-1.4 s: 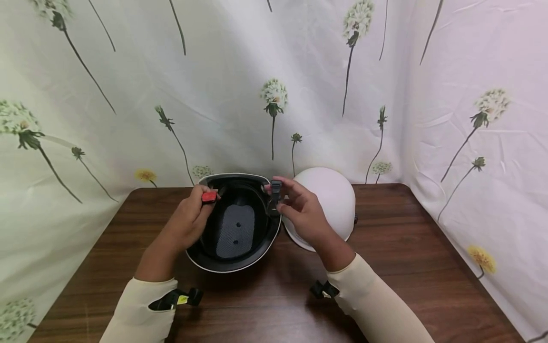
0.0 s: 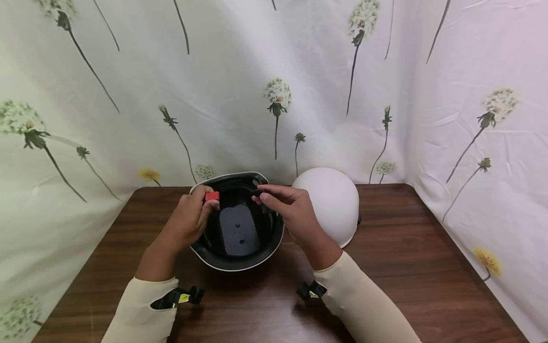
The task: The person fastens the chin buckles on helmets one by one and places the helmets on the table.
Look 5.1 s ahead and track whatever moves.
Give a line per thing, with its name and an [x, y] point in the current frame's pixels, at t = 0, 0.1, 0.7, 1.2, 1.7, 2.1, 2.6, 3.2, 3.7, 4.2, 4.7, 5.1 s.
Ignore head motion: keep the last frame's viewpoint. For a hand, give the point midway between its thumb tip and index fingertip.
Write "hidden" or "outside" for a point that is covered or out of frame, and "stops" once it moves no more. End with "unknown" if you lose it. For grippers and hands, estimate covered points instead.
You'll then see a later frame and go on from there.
left hand: [206, 200] [204, 200] [212, 199] [219, 204] [221, 209] [221, 210] [222, 211] [224, 214] [222, 212] [219, 209] [206, 203] [201, 201]
right hand: [249, 193] [247, 192] [240, 193] [234, 200] [231, 204] [229, 206] [229, 208] [229, 210] [227, 209] [230, 204] [237, 198] [242, 195]

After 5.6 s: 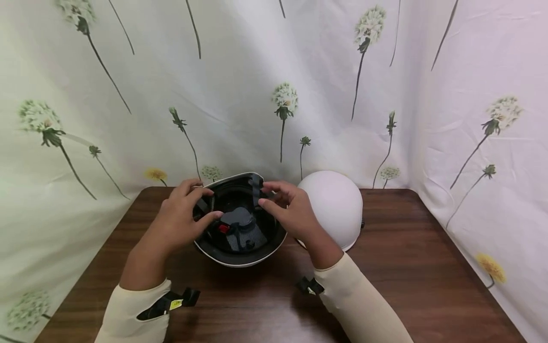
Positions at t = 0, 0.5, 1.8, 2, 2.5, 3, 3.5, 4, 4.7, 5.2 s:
white helmet with red chin buckle: [240, 219] [241, 219] [238, 220] [246, 218] [257, 219] [264, 216] stops
left hand: [204, 204] [201, 209] [198, 219] [207, 219] [220, 219] [225, 219] [227, 221] [223, 190] [246, 172] [241, 171]

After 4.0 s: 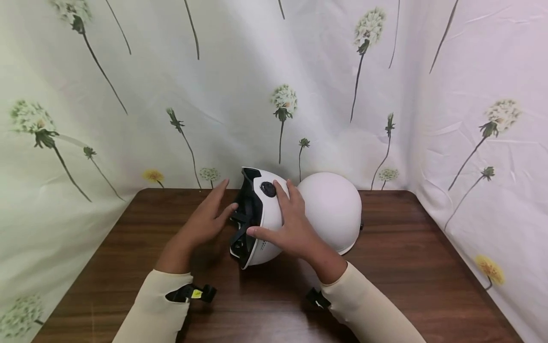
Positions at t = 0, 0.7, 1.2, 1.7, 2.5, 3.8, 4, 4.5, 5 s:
white helmet with red chin buckle: [264, 218] [265, 217] [262, 216] [257, 216] [248, 215] [229, 218] [230, 218] stops
left hand: [221, 192] [245, 174] [239, 173] [228, 172] [211, 173] [184, 195] [184, 195] [203, 202] [216, 204]

